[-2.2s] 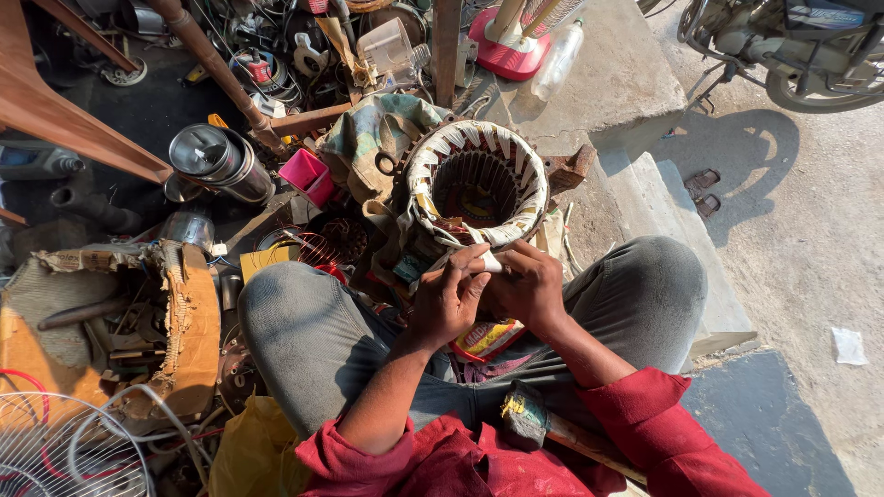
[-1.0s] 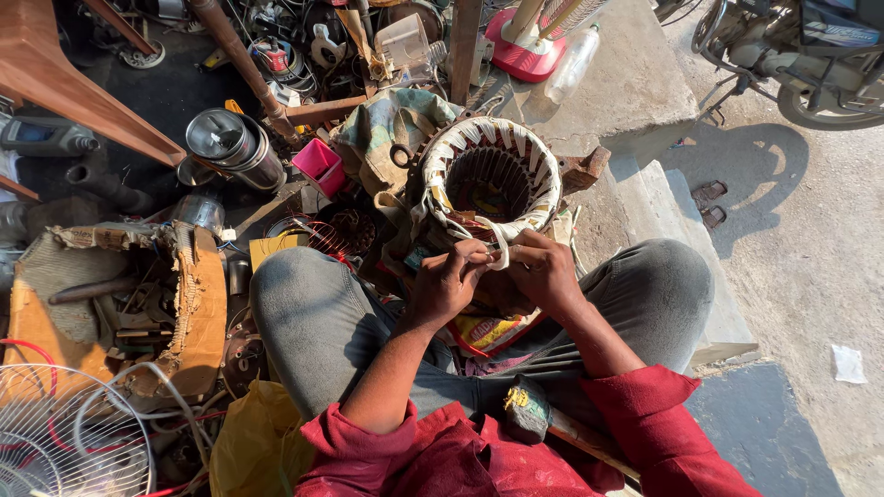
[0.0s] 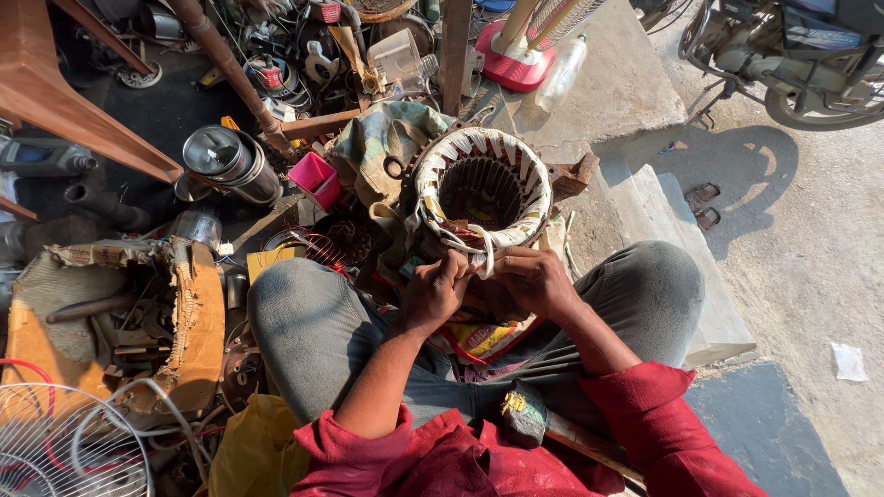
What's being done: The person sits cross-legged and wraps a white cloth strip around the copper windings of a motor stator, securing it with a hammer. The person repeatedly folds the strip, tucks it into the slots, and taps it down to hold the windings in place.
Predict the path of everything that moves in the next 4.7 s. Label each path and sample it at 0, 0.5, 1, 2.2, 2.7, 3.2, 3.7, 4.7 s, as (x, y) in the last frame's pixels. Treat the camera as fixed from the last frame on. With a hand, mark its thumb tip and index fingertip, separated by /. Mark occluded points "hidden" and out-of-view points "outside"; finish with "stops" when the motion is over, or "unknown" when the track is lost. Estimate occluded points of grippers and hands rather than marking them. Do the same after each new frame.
white cloth strip: (485, 251) (483, 229) (474, 210) (449, 264) (437, 316) (429, 330) (464, 254) (501, 284)
left hand: (472, 269)/(456, 258) (476, 258)/(458, 244) (466, 251)/(474, 238) (448, 265)/(436, 254) (415, 334)/(403, 359) (409, 339)/(398, 364) (452, 295)/(467, 260) (489, 278)/(471, 297)
right hand: (500, 277)/(494, 274) (491, 248)/(493, 243) (483, 227)/(486, 219) (489, 259)/(477, 205) (478, 265)/(475, 209) (445, 300)/(448, 296) (444, 331)/(442, 317) (532, 304)/(550, 233)

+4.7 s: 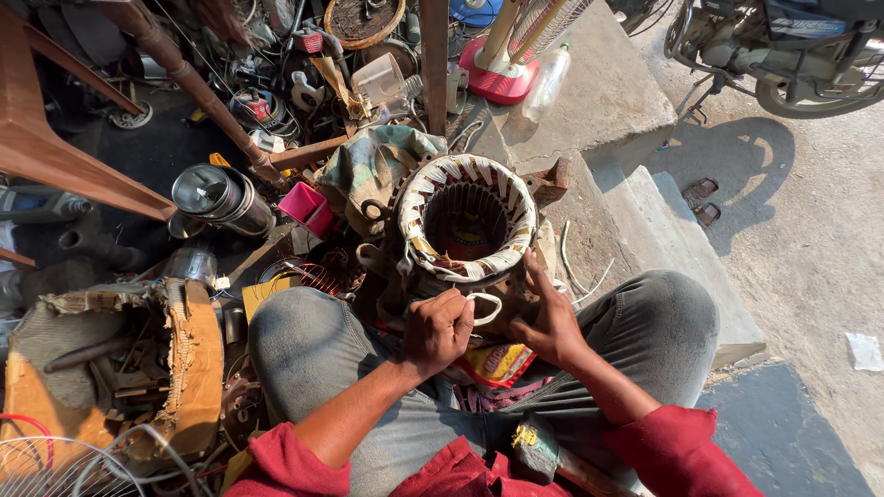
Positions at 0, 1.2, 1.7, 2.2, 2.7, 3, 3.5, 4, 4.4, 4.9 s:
white cloth strip: (483, 306) (491, 323) (489, 321) (488, 303) (491, 324) (491, 326) (492, 323) (487, 318) (481, 318) (492, 327)
black rubber mallet with wooden handle: (555, 458) (674, 252) (592, 220) (537, 264) (662, 106) (543, 180) (546, 265) (590, 274) (588, 303) (610, 124)
motor stator with copper windings: (467, 220) (447, 221) stops
left hand: (471, 300)/(454, 321) (478, 298)/(469, 320) (469, 297)/(468, 317) (468, 302)/(469, 324) (470, 301)/(468, 320) (474, 303)/(474, 322) (472, 300)/(469, 321) (475, 302)/(471, 325) (454, 287)/(469, 306) (479, 307)/(474, 328)
right hand: (518, 321)/(530, 249) (659, 302)/(660, 276) (588, 263)/(599, 259) (551, 278)/(563, 275) (649, 166)/(680, 120) (577, 215)/(574, 162) (574, 310)/(605, 271) (564, 326)/(604, 293) (531, 349)/(569, 313) (612, 228)/(638, 166)

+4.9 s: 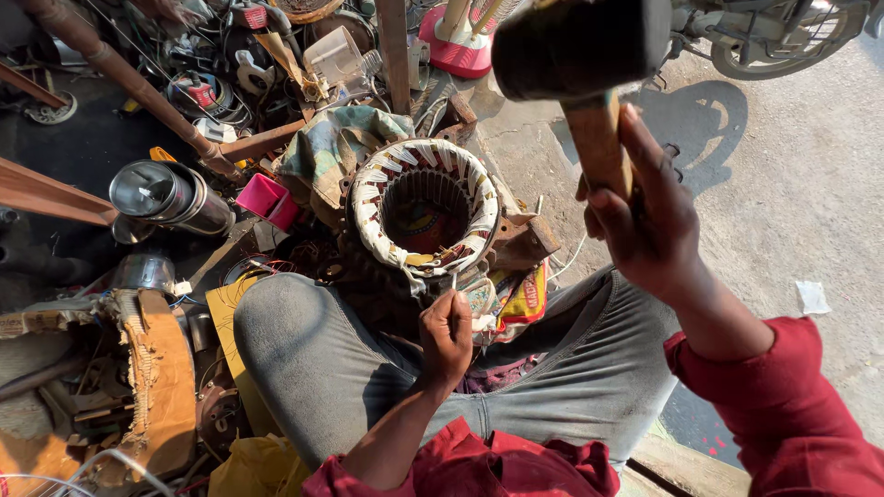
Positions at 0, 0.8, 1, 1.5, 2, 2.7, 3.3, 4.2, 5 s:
white cloth strip: (475, 315) (468, 303) (467, 300) (475, 314) (476, 318) (452, 288) (456, 277) (455, 288) (506, 278)
black rubber mallet with wooden handle: (588, 97) (655, 284) (540, 239) (548, 137) (556, 230) (575, 431) stops
left hand: (461, 296)/(457, 317) (462, 294)/(457, 316) (456, 294)/(454, 316) (463, 298)/(460, 318) (467, 298)/(459, 319) (423, 272)/(438, 278) (426, 290)/(433, 318) (465, 301)/(461, 323) (491, 309)/(476, 333)
right hand: (593, 207)/(617, 141) (572, 313)/(613, 287) (544, 306)/(568, 275) (570, 219)/(583, 157) (607, 281)/(607, 256) (548, 417)/(533, 370) (516, 310)/(512, 299) (485, 297)/(473, 280) (489, 193)/(473, 179)

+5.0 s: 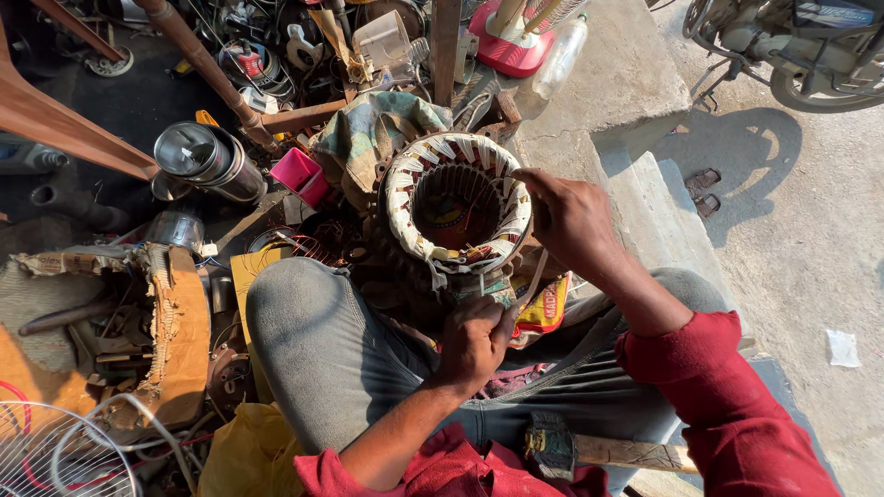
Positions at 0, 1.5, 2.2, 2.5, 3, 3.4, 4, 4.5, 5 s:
white cloth strip: (533, 280) (532, 287) (515, 267) (518, 279) (523, 288) (518, 288) (523, 305) (529, 294) (531, 294)
thin copper wire needle: (497, 200) (479, 221) (465, 232) (466, 240) hidden hidden hidden (469, 221) (464, 227)
left hand: (514, 309)/(494, 330) (524, 338)/(515, 351) (542, 311)/(520, 320) (539, 314)/(522, 322) (549, 326)/(531, 329) (549, 322)/(533, 331) (547, 330)/(538, 325) (546, 331)/(526, 335) (541, 333)/(529, 336)
right hand: (529, 193)/(515, 176) (517, 218)/(497, 207) (474, 205)/(467, 218) (476, 217)/(489, 223) (464, 201)/(483, 221) (465, 208)/(480, 221) (474, 220)/(487, 232) (487, 204)/(488, 200) (494, 206)/(482, 196)

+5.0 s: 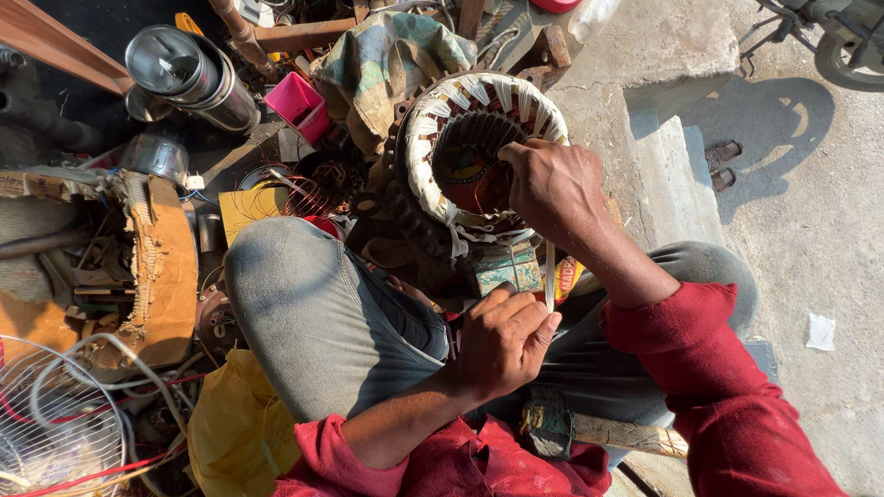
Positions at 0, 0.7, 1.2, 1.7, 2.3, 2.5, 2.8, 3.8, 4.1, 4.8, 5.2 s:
white cloth strip: (550, 273) (564, 263) (554, 272) (559, 280) (562, 272) (556, 266) (554, 265) (555, 255) (541, 254) (539, 251) (547, 239)
thin copper wire needle: (481, 191) (494, 166) (479, 190) (482, 194) (500, 192) (491, 184) (485, 186) hidden hidden hidden hidden
left hand: (558, 318)/(544, 319) (574, 337)/(559, 339) (577, 355)/(559, 357) (577, 358)/(565, 359) (577, 355)/(562, 363) (574, 353)/(559, 363) (573, 355)/(558, 362) (571, 337)/(573, 290) (541, 312)/(499, 254) (574, 353)/(485, 255) (623, 327)/(568, 287)
right hand: (518, 170)/(505, 157) (514, 159)/(505, 153) (513, 183)/(500, 177) (508, 192)/(493, 183) (524, 182)/(513, 178) (515, 174)/(505, 170) (514, 171)/(504, 170) (489, 200)/(484, 205) (485, 190)/(482, 192) (496, 188)/(499, 188) (495, 192)/(488, 197)

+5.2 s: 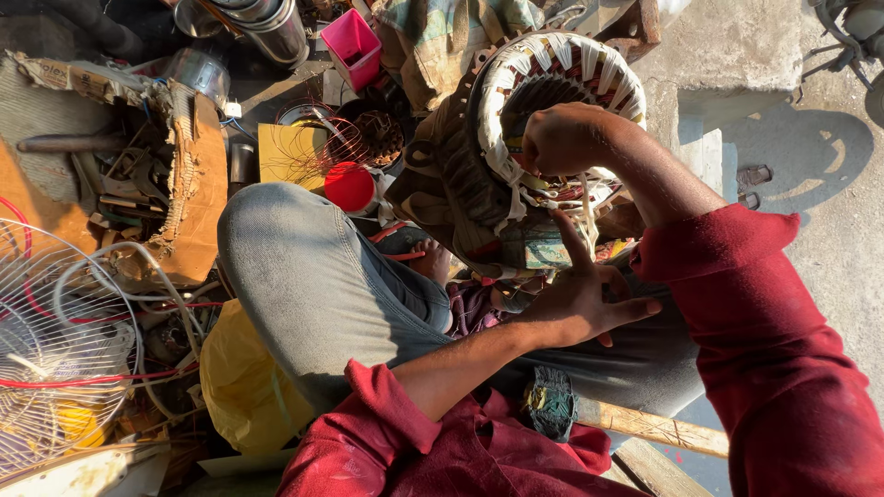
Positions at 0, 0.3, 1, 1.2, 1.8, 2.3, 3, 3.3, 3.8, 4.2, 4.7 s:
white cloth strip: (586, 218) (573, 207) (565, 208) (555, 198) (558, 187) (551, 171) (565, 180) (564, 172) (557, 151) (599, 133) (618, 164)
left hand: (659, 308)/(601, 267) (649, 300)/(588, 245) (579, 305)/(532, 232) (574, 308)/(535, 231) (568, 292)/(530, 211) (580, 261)/(562, 197) (564, 180)/(584, 155) (546, 162)/(571, 131) (536, 131)/(523, 80) (536, 150)/(547, 118) (548, 169)/(556, 169)
right hand: (542, 162)/(532, 168) (552, 152)/(532, 162) (541, 162)/(535, 154) (532, 147)/(535, 147) (540, 142)/(539, 130) (535, 151)/(542, 146) (549, 160)/(540, 128) (546, 141)/(540, 119) (542, 131)/(532, 124) (600, 96)/(593, 98) (598, 126)/(597, 115)

